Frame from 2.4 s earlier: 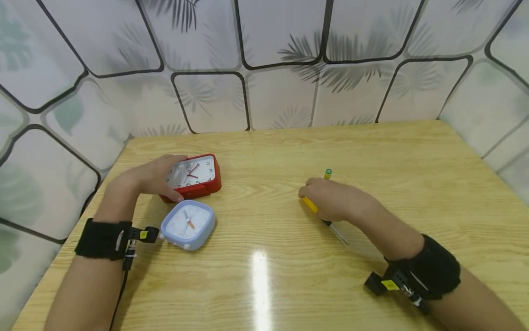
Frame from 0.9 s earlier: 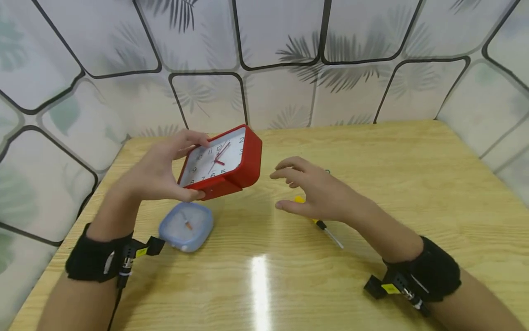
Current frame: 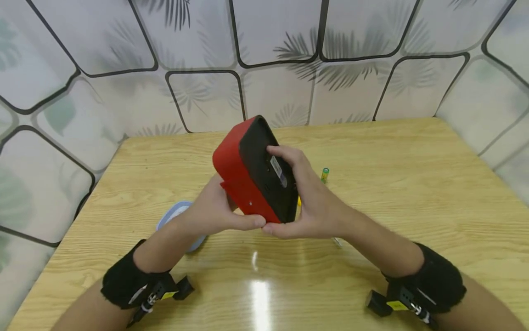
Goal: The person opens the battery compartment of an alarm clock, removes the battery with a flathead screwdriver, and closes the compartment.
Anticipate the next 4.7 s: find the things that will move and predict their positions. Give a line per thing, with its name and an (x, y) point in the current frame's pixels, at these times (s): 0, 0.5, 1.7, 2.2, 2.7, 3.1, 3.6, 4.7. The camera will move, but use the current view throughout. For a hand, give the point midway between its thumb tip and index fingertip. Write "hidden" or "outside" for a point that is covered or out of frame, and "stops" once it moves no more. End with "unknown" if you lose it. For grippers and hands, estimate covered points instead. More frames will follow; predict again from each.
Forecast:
red alarm clock with black back: (255, 171) (257, 172) (259, 185) (262, 214) (265, 226) (267, 229) (269, 228) (271, 226)
small black battery cover: (281, 188) (267, 184) (265, 196) (267, 220) (267, 230) (269, 233) (271, 231) (272, 230)
left hand: (268, 193) (254, 210) (242, 172) (250, 209) (247, 223) (250, 226) (252, 237) (251, 236)
right hand: (264, 188) (271, 184) (270, 191) (270, 211) (270, 223) (271, 227) (275, 227) (278, 228)

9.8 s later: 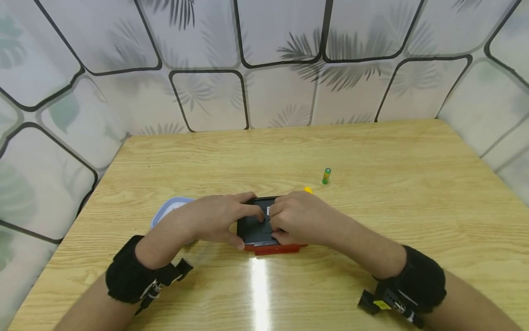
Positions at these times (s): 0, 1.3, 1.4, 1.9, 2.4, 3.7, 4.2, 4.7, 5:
yellow-handled flathead screwdriver: (309, 191) (309, 191) (309, 191) (309, 191) (309, 191) (309, 191) (319, 217) (323, 219) (316, 203)
small black battery cover: (272, 229) (273, 223) (273, 222) (283, 208) (302, 189) hidden hidden hidden hidden
right hand: (277, 235) (279, 226) (279, 226) (290, 211) (310, 192) (324, 201) (304, 204) (305, 207) (303, 195)

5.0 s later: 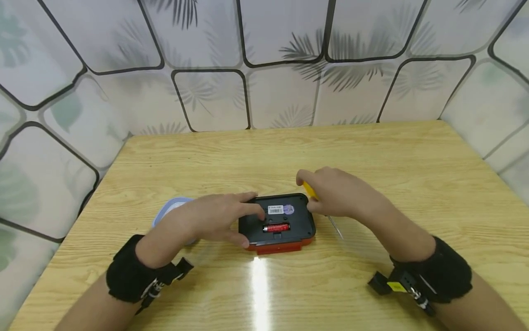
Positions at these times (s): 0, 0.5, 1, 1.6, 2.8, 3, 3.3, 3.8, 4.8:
yellow-handled flathead screwdriver: (319, 202) (296, 195) (285, 205) (272, 184) (267, 192) (266, 196) (263, 198) (249, 191) (263, 203)
left hand: (258, 235) (264, 204) (272, 199) (250, 179) (262, 192) (260, 191) (257, 196) (253, 200) (263, 211)
right hand: (305, 194) (283, 194) (285, 208) (282, 202) (280, 230) (278, 231) (272, 230) (280, 234) (282, 233)

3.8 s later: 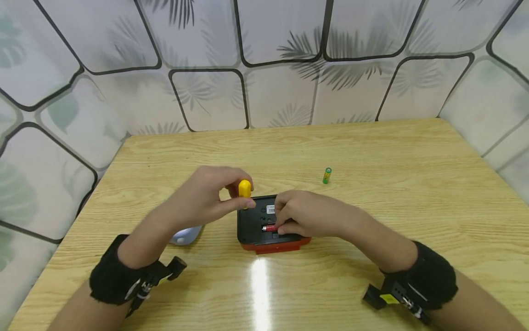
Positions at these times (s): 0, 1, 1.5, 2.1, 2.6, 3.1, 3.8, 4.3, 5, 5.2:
yellow-handled flathead screwdriver: (246, 196) (257, 208) (260, 211) (257, 209) (253, 210) (249, 214) (247, 211) (248, 215) (242, 216) (252, 210)
left hand: (251, 201) (262, 211) (266, 214) (262, 212) (258, 208) (251, 215) (257, 214) (258, 212) (247, 216) (259, 212)

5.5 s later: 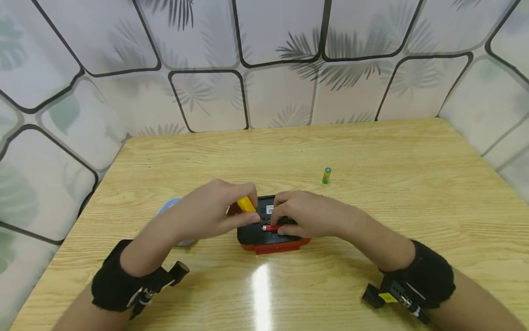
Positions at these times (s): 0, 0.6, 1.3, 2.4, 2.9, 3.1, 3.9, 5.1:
yellow-handled flathead screwdriver: (251, 211) (244, 214) (247, 215) (232, 223) (235, 222) (235, 222) (232, 222) (227, 198)
left hand: (257, 216) (246, 218) (248, 218) (235, 230) (238, 231) (238, 230) (237, 231) (228, 199)

